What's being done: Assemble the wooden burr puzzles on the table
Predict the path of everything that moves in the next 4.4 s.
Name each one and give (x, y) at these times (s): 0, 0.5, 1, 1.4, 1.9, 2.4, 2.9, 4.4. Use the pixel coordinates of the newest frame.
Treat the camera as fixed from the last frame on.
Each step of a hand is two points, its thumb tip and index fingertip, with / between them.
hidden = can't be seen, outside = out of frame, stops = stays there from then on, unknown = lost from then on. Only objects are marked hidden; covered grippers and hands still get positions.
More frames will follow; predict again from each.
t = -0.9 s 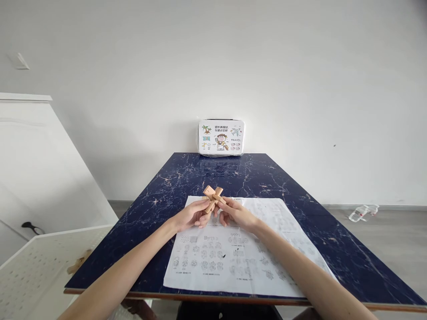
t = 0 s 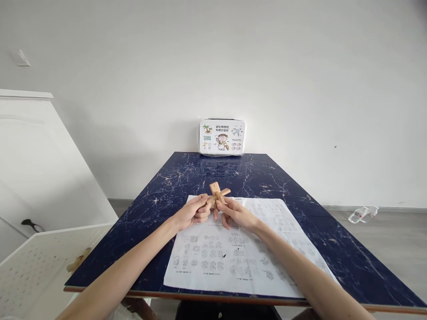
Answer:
large wooden cross burr puzzle: (217, 195) (227, 187) (259, 190) (261, 192) stops
small notched wooden bar: hidden (210, 203) (210, 203) (210, 203) (210, 203) (210, 204) (213, 203) (230, 195)
left hand: (209, 195)/(205, 205) (203, 187)/(200, 197) (202, 187)/(203, 195) (205, 189)/(201, 201) (215, 207)/(211, 196) (216, 215)/(213, 195) (217, 215)/(212, 195) (210, 208)/(213, 191)
right hand: (218, 205)/(215, 210) (226, 193)/(221, 199) (250, 184)/(250, 189) (235, 188)/(237, 194) (222, 196)/(226, 204) (221, 197)/(225, 205) (219, 207)/(218, 199) (233, 186)/(226, 198)

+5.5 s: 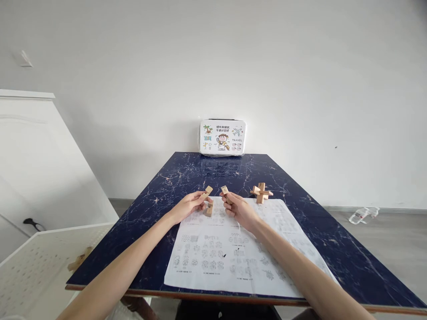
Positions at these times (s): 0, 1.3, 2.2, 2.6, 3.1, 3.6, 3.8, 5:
small notched wooden bar: (206, 194) (204, 193) (202, 204) stops
small notched wooden bar: (225, 193) (218, 193) (218, 194) (217, 194) (216, 195) (212, 201) (212, 201) (199, 187)
small notched wooden bar: (209, 209) (209, 209) (209, 209) (210, 208) (210, 202) (212, 198) (212, 197) (202, 185)
left hand: (207, 197)/(212, 196) (204, 193)/(206, 192) (210, 206)/(211, 193) (213, 220)/(213, 199) (214, 210)/(212, 192) (216, 212)/(212, 189) (217, 211)/(212, 190) (202, 188)/(197, 179)
right hand: (227, 192)/(223, 196) (224, 195)/(221, 199) (223, 195)/(221, 200) (223, 195)/(220, 200) (222, 197)/(217, 196) (218, 203)/(218, 202) (217, 201)/(218, 204) (216, 205)/(215, 206)

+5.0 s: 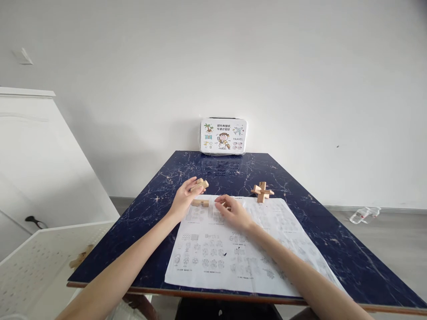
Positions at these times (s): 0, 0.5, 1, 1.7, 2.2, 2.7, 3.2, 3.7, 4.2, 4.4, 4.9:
small notched wooden bar: (201, 203) (201, 203) (204, 206) (219, 197) (220, 191) (219, 193) (217, 196) (217, 197) (223, 200) (224, 201) (221, 200)
small notched wooden bar: (199, 186) (201, 188) (200, 187) (198, 188) (201, 192) (204, 194) (207, 192) stops
small notched wooden bar: (202, 184) (201, 185) (200, 185) (203, 190) (204, 197) (206, 199) (209, 197) stops
left hand: (202, 186)/(198, 178) (203, 188)/(199, 180) (204, 191)/(201, 179) (194, 178)/(210, 187) (208, 188)/(211, 195) (210, 192)/(211, 196) (209, 192)/(212, 195) (210, 193)/(208, 193) stops
right hand: (216, 203)/(215, 205) (208, 221)/(202, 211) (212, 216)/(207, 206) (221, 199)/(221, 197) (225, 192)/(224, 192) (225, 190)/(225, 195) (222, 195)/(222, 194) (220, 199)/(217, 195) (223, 192)/(222, 195) stops

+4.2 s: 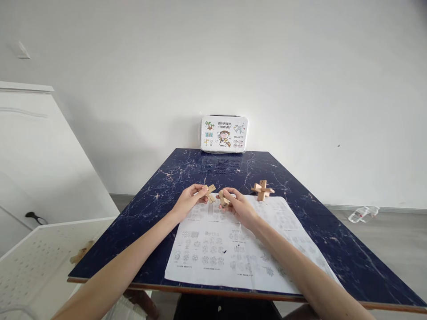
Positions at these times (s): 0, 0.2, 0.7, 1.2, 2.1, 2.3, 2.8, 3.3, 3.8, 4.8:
small notched wooden bar: (223, 197) (224, 199) (221, 198) (215, 194) (214, 195) (213, 196) (213, 196) (214, 197) (245, 188) (240, 182)
small notched wooden bar: (209, 190) (208, 190) (208, 191) (209, 195) (212, 198) (212, 198) (212, 197) (213, 197) (245, 188) (240, 182)
small notched wooden bar: (210, 196) (209, 196) (210, 197) (212, 200) (215, 202) (215, 202) (214, 199) (215, 199) (245, 188) (240, 182)
left hand: (208, 188)/(207, 190) (208, 188)/(207, 190) (208, 189)/(207, 190) (210, 191)/(211, 190) (220, 208)/(219, 191) (220, 211)/(218, 192) (219, 209)/(216, 190) (219, 209)/(217, 188) (215, 204)/(214, 192) (209, 211)/(209, 219)
right hand: (224, 190)/(222, 193) (224, 190)/(220, 193) (223, 192)/(220, 193) (219, 198)/(213, 194) (219, 195)/(211, 197) (219, 196)/(212, 198) (219, 195)/(219, 200) (222, 193)/(220, 206) (238, 183)/(238, 189) (220, 196)/(222, 202)

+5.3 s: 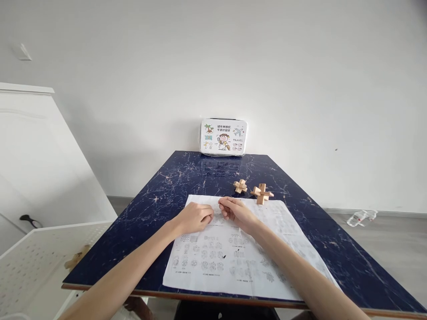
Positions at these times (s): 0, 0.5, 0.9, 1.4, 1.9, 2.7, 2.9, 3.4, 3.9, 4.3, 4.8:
large wooden cross burr puzzle: (262, 194) (262, 194) (262, 194) (262, 194) (262, 192) (251, 185) (235, 184) (213, 207) stops
left hand: (208, 215)/(209, 223) (207, 214)/(208, 222) (206, 213)/(207, 222) (205, 214)/(206, 223) (205, 214)/(206, 224) (205, 215)/(206, 223) (207, 209)/(210, 211) (219, 228)/(221, 195) (219, 223)/(216, 197) stops
right hand: (220, 199)/(222, 206) (220, 198)/(221, 205) (236, 186)/(237, 202) (254, 182)/(248, 196) (257, 181)/(251, 192) (243, 183)/(241, 193) (228, 191)/(230, 205) (214, 215)/(214, 221) (218, 200)/(226, 213) stops

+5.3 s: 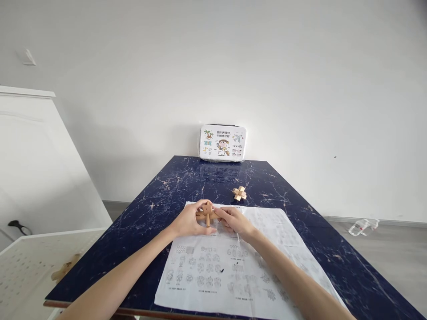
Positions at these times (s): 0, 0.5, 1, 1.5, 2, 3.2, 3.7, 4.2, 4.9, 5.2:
right hand: (214, 207)/(222, 220) (214, 211)/(222, 223) (214, 208)/(221, 221) (213, 212)/(222, 224) (213, 214)/(221, 225) (216, 211)/(213, 211) (216, 213)/(215, 216) stops

